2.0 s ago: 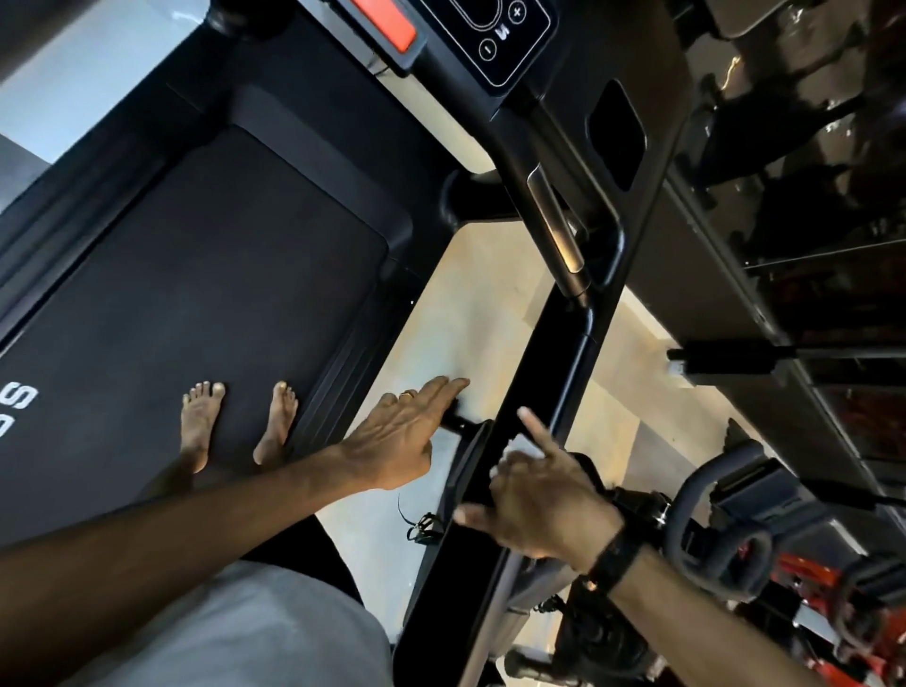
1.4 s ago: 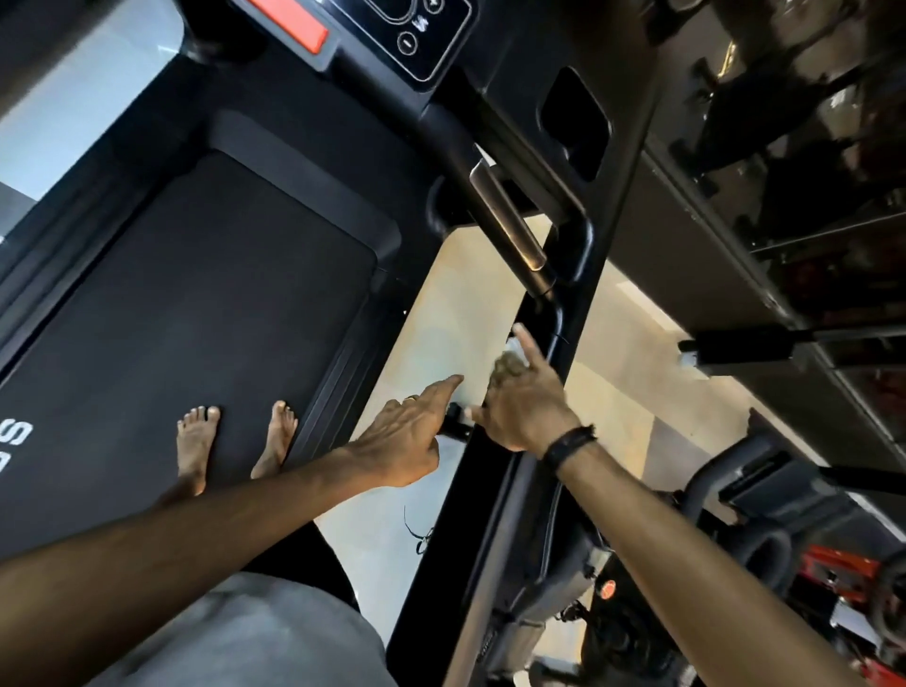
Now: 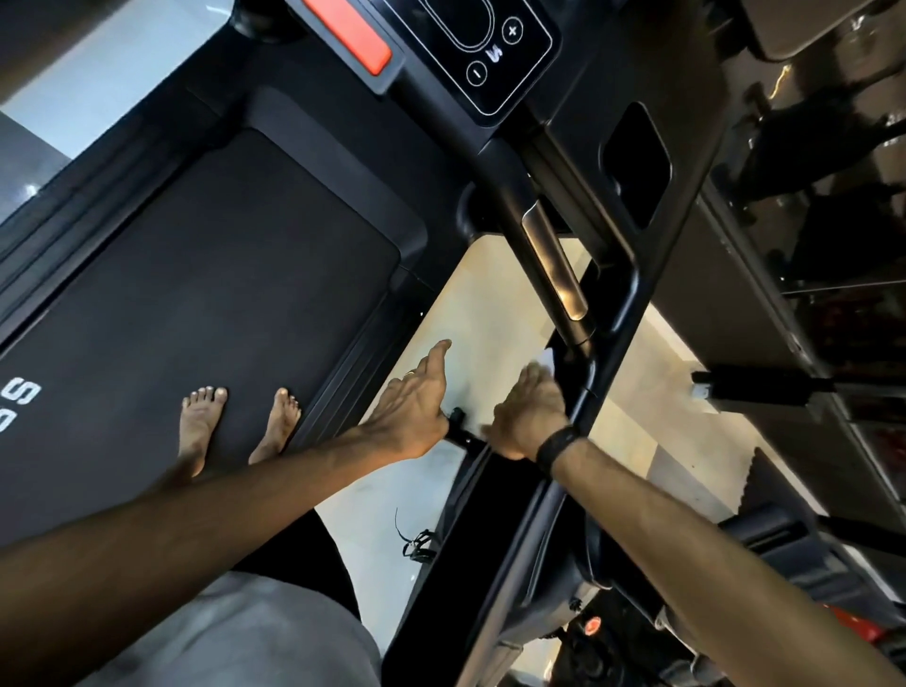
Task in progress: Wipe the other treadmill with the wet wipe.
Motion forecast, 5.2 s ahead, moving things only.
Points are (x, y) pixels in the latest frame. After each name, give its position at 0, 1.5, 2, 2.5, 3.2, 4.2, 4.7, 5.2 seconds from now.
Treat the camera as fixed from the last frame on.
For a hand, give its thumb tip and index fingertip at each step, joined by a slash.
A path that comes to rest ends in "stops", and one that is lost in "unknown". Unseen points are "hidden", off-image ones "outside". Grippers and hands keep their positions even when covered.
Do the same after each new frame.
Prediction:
white wet wipe: (545, 361) (552, 310) (392, 88) outside hidden hidden hidden hidden
left hand: (425, 413)/(443, 340) (473, 335)/(505, 317) (348, 53)/(359, 55) outside unknown
right hand: (492, 425)/(518, 395) (574, 313)/(547, 299) (411, 83)/(397, 35) outside unknown

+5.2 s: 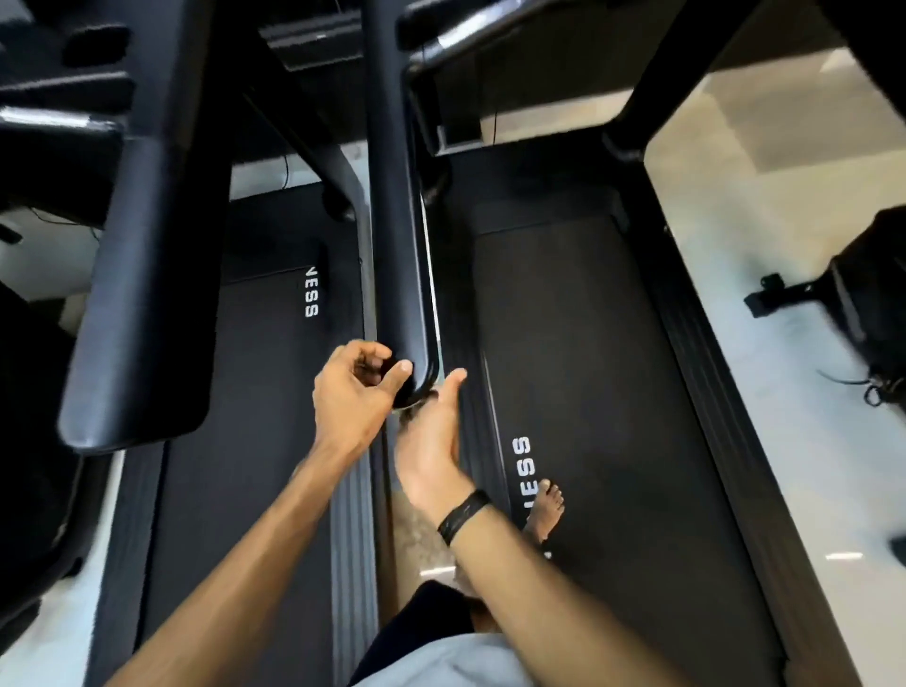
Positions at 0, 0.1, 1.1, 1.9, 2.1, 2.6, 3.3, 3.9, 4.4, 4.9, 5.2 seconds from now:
white wet wipe: hidden hidden (458, 339) (428, 276) (444, 299) (442, 287) (438, 270) (446, 270) (453, 271) (448, 232) (440, 222)
left hand: (401, 360)/(391, 356) (406, 359)/(392, 355) (404, 257)/(388, 241) (384, 260)/(391, 241) (386, 259)/(390, 241) (389, 258)/(392, 241) (392, 257)/(392, 241) (414, 266)/(392, 243) (412, 270)/(394, 244) (397, 213)/(393, 199) (403, 186)/(395, 162)
right hand: (451, 361)/(406, 376) (469, 367)/(409, 372) (455, 357)/(453, 341) (445, 298)/(426, 284) (448, 318)/(437, 308) (447, 304)/(433, 317) (446, 286)/(435, 290) (449, 281)/(418, 315) (445, 246)/(414, 292) (448, 234)/(428, 242) (445, 235)/(430, 241)

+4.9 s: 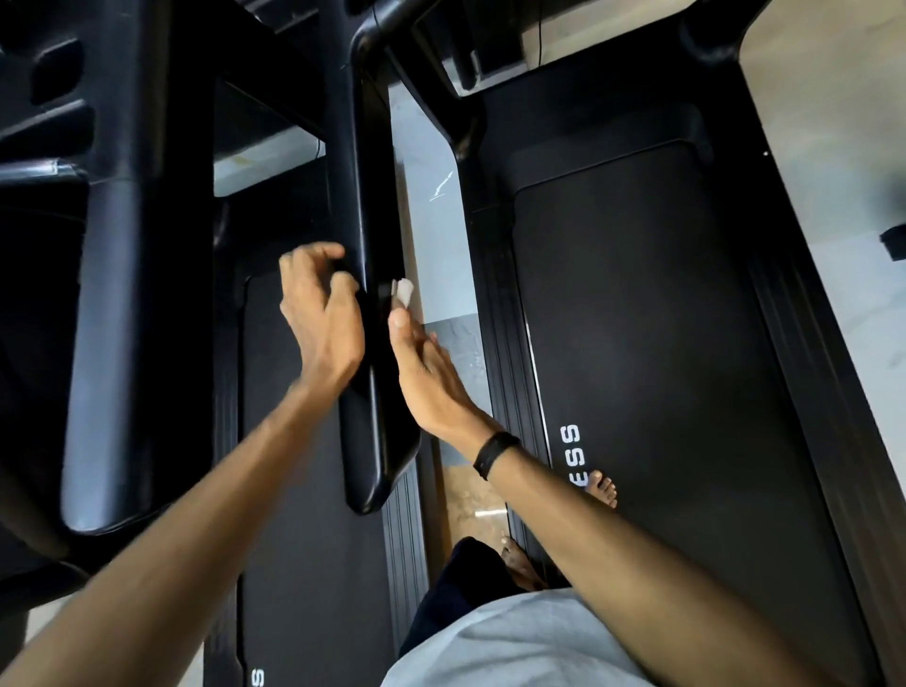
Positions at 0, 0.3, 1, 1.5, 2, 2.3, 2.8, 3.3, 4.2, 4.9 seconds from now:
white wet wipe: (403, 293) (399, 272) (407, 252) (408, 274) (391, 220) (381, 213) (396, 203) (404, 249) (392, 184) (386, 145)
left hand: (343, 271)/(342, 247) (354, 226)/(346, 191) (354, 214)/(342, 181) (356, 196)/(337, 164) (360, 172)/(336, 147) (359, 170)/(337, 147) (353, 173)/(331, 149) (360, 177)/(333, 156) (354, 172)/(331, 137) (333, 147)/(338, 134)
right hand: (395, 308)/(386, 302) (399, 300)/(397, 290) (388, 271)/(392, 281) (381, 257)/(385, 284) (381, 235)/(391, 248) (375, 195)/(385, 220) (364, 205)/(387, 214) (375, 247)/(388, 257) (360, 174)/(373, 207) (361, 145)/(375, 165)

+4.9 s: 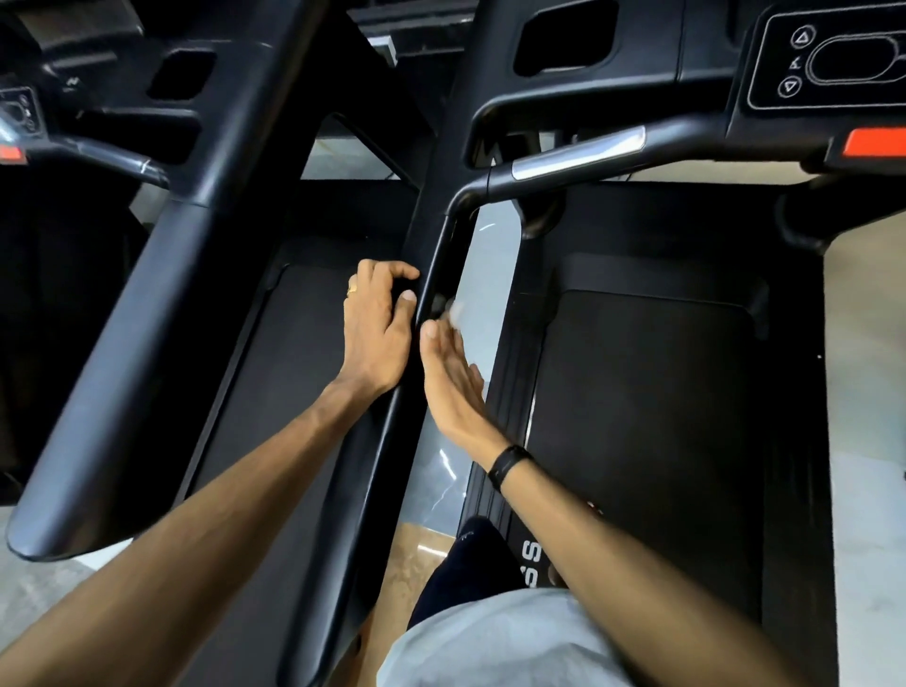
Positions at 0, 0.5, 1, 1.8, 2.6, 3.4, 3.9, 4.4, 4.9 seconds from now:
white wet wipe: (453, 313) (445, 296) (436, 276) (456, 301) (471, 299) (453, 200) (419, 207) (353, 382) (294, 604)
left hand: (403, 291)/(413, 275) (405, 290)/(415, 278) (424, 290)/(435, 251) (409, 281)/(428, 255) (405, 282)/(424, 247) (407, 275)/(407, 226) (396, 273)/(372, 225) (268, 396)/(325, 399) (203, 589)/(285, 549)
right hand: (427, 321)/(437, 314) (429, 330)/(436, 334) (423, 299)/(426, 279) (435, 291)/(430, 292) (455, 273)/(460, 279) (428, 259)/(449, 206) (408, 244)/(410, 215) (350, 430)/(352, 378) outside/(282, 621)

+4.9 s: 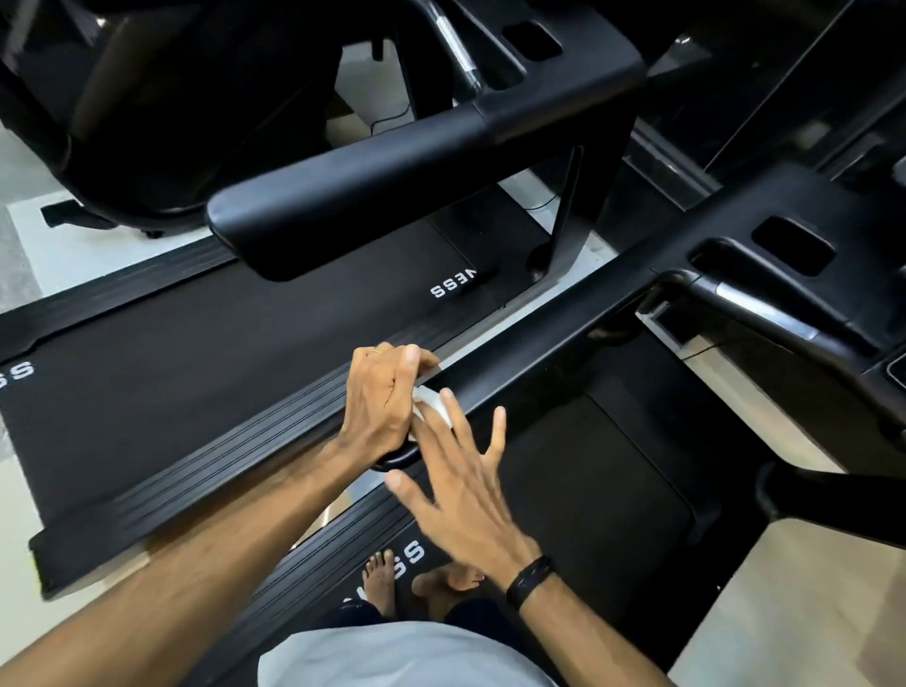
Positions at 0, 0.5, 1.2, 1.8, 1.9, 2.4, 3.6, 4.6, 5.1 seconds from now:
white wet wipe: (432, 405) (445, 425) (373, 438) (591, 327) (659, 318) outside outside outside outside
left hand: (404, 345)/(439, 370) (395, 349)/(431, 385) (316, 346)/(369, 371) (588, 346)/(591, 340) (659, 341)/(663, 313) outside outside outside outside
right hand: (386, 467)/(404, 410) (449, 473)/(435, 420) (374, 495)/(363, 438) (595, 370)/(596, 311) (657, 352)/(649, 307) outside outside outside outside

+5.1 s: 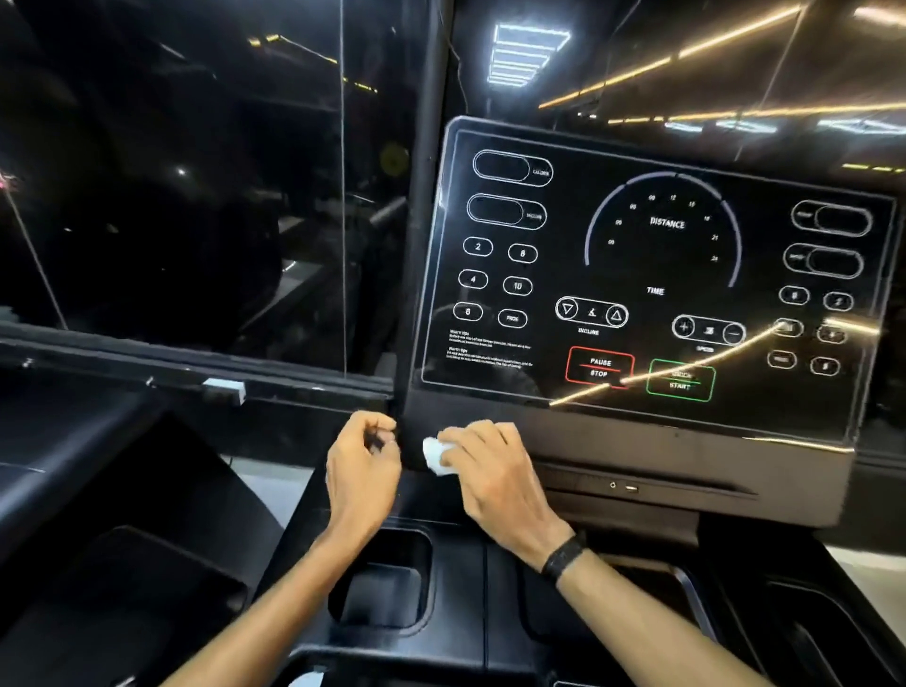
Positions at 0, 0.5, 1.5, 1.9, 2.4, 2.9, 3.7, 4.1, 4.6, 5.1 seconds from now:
white wet wipe: (439, 455) (453, 456) (544, 486) (659, 509) (778, 512) (825, 499) (797, 477) (797, 465) (779, 454) (742, 460)
left hand: (386, 448)/(397, 430) (379, 445)/(386, 434) (516, 459)/(528, 460) (578, 469)/(590, 467) (635, 474)/(626, 475) (689, 484)/(683, 487) stops
right hand: (471, 453)/(446, 458) (450, 524)/(442, 460) (568, 535)/(554, 482) (683, 558)/(675, 501) (687, 542)/(766, 500) (734, 535)/(818, 492) (755, 553)/(786, 478) (789, 514)/(782, 463) (773, 470)/(768, 455) (749, 463)/(737, 451)

